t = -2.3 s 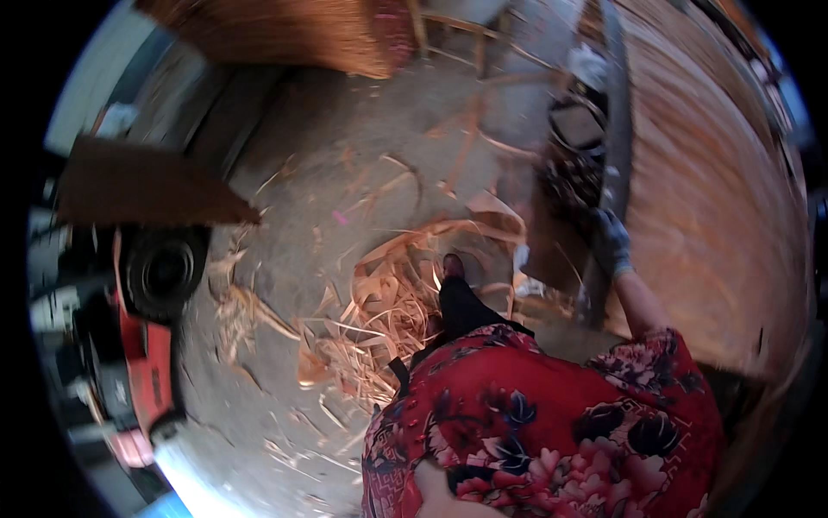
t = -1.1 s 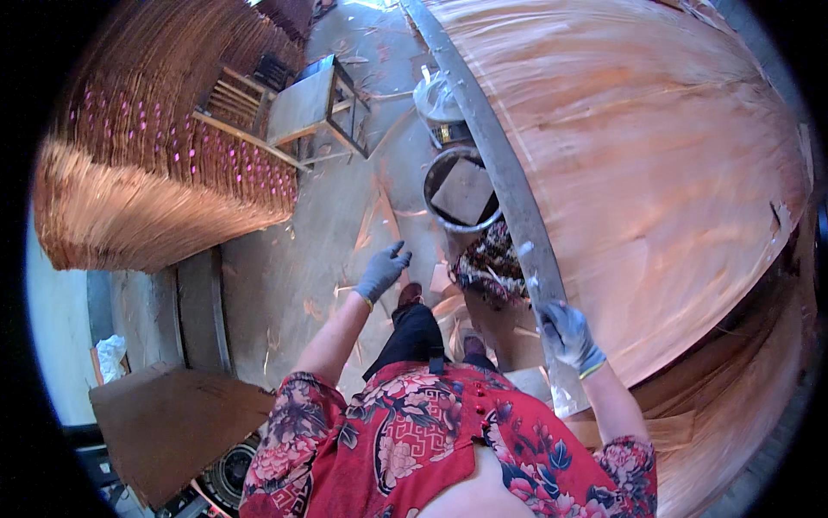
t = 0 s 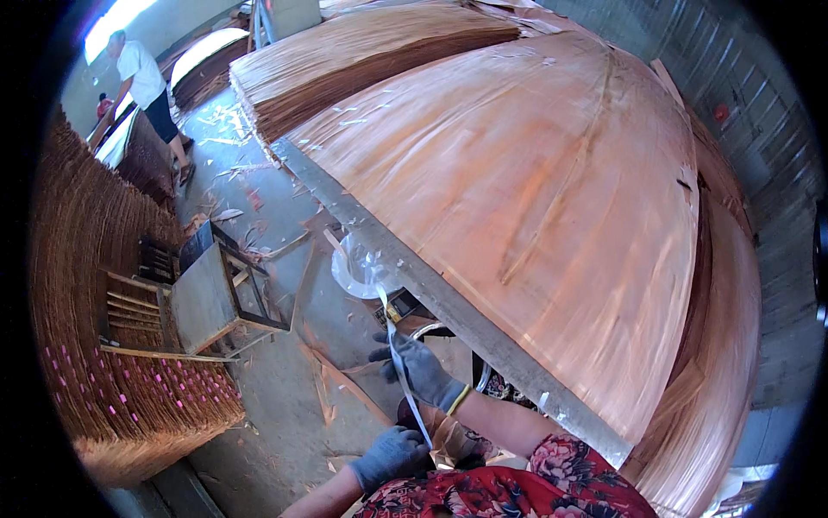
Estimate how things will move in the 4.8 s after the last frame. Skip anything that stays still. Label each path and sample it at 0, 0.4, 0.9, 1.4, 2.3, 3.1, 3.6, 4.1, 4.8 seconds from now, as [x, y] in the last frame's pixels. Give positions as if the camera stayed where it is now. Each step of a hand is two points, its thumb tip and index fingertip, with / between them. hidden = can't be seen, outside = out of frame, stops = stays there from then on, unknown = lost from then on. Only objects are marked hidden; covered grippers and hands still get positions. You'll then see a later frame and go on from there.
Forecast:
white tape strip: [402, 376] [441, 449] [412, 390] [436, 431] [478, 380] [546, 437] [589, 470] [646, 437] [715, 354]
left hand: [416, 452]/[423, 448] [419, 392]/[432, 390] [397, 383]/[413, 384] [434, 413]/[434, 406] [408, 379]/[401, 382] [480, 481]/[472, 480] [589, 454]/[582, 451] [651, 405]/[646, 404] [719, 356]/[712, 354]
right hand: [396, 340]/[379, 342] [421, 406]/[424, 407] [433, 404]/[434, 389] [436, 418]/[428, 385] [435, 407]/[446, 372] [492, 488]/[483, 477] [590, 495]/[583, 490] [656, 478]/[653, 478] [720, 359]/[714, 355]

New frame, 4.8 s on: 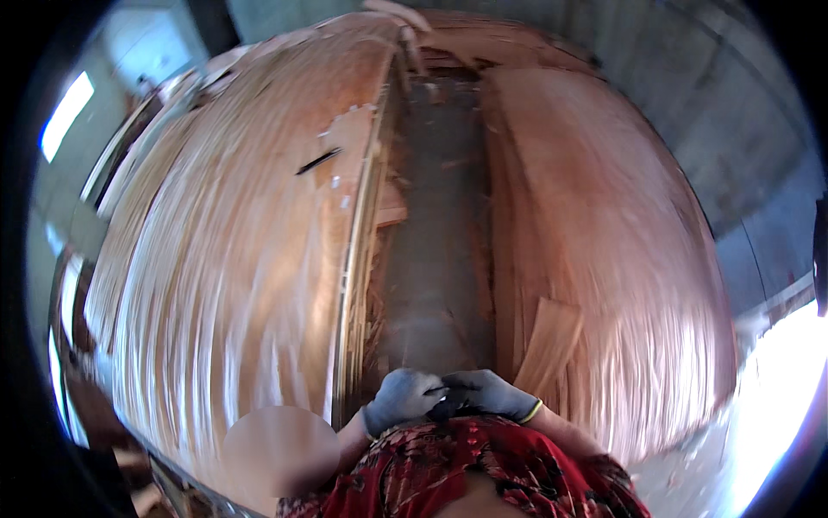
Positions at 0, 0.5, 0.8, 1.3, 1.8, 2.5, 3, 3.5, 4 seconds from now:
black utility knife: [317, 161] [317, 161] [317, 161] [317, 161] [308, 161] [301, 138] stops
white tape strip: [437, 391] [435, 239] [410, 164] [351, 142] [370, 155] [336, 154] [346, 155] [342, 162] [366, 170]
left hand: [444, 393]/[433, 392] [428, 240]/[420, 250] [371, 190]/[366, 199] [340, 190]/[329, 180] [339, 179]/[334, 178] [324, 177]/[312, 155] [329, 179]/[315, 155] [343, 170]/[342, 156] [338, 173]/[331, 158]
right hand: [451, 395]/[442, 388] [430, 231]/[433, 234] [418, 161]/[418, 162] [353, 141]/[356, 144] [320, 157]/[319, 151] [334, 153]/[338, 157] [324, 162]/[340, 163] [348, 160]/[359, 160] [366, 167]/[367, 172]

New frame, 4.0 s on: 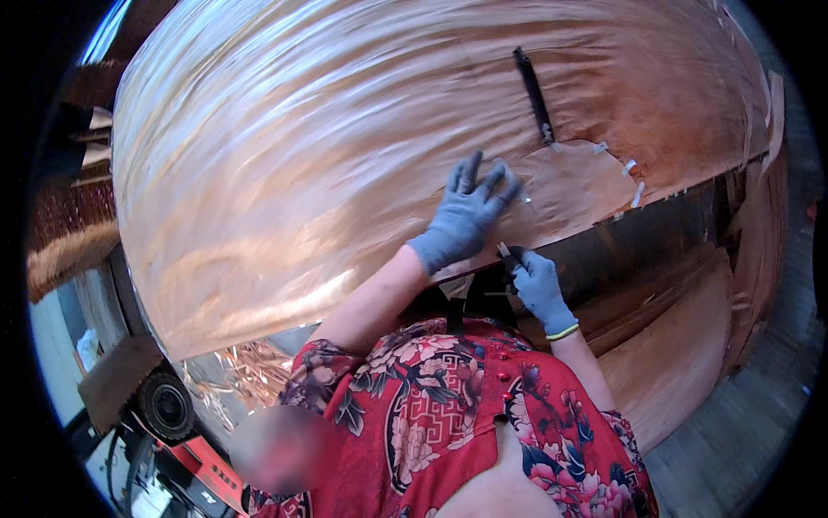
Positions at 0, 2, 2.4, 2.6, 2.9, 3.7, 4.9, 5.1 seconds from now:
black utility knife: [534, 96] [534, 96] [534, 96] [534, 96] [534, 96] [614, 92] [675, 26] [675, 26]
white tape strip: [506, 254] [509, 202] [511, 238] [479, 183] [498, 192] [614, 103] [677, 70] [648, 45]
left hand: [486, 209]/[510, 185] [455, 251]/[472, 219] [452, 220]/[460, 183] [455, 216]/[470, 179] [460, 216]/[475, 184] [440, 212]/[456, 171] [549, 55]/[532, 10] [495, 1]/outside
right hand: [509, 256]/[505, 253] [502, 205]/[516, 220] [465, 181]/[481, 190] [474, 184]/[487, 194] [495, 193]/[510, 195] [605, 108]/[611, 102] [658, 22]/[656, 30] [633, 7]/[631, 15]

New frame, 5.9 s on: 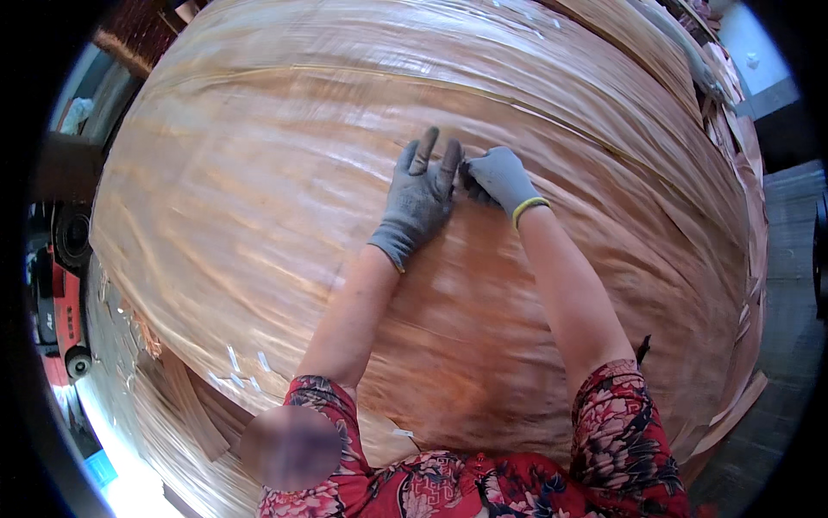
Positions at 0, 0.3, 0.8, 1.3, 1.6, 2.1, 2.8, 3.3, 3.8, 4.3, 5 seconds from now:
white tape strip: [463, 161] [471, 178] [594, 204] [666, 223] [649, 206] [652, 220] [670, 226] [675, 241] [680, 341] [674, 365] [639, 184]
left hand: [449, 183]/[454, 141] [454, 193]/[466, 166] [471, 178]/[494, 138] [639, 214]/[653, 190] [645, 213]/[659, 193] [645, 223]/[652, 212] [659, 227]/[686, 213] [667, 245]/[673, 238] [578, 233]/[597, 201] [403, 320]/[403, 278] [427, 338]/[418, 294]
right hand: [464, 163]/[467, 183] [475, 183]/[480, 194] [603, 214]/[593, 224] [670, 223]/[661, 234] [647, 204]/[645, 218] [653, 228]/[649, 233] [671, 223]/[667, 238] [675, 246]/[671, 246] [682, 339]/[674, 347] [676, 363]/[666, 367] [639, 178]/[636, 192]

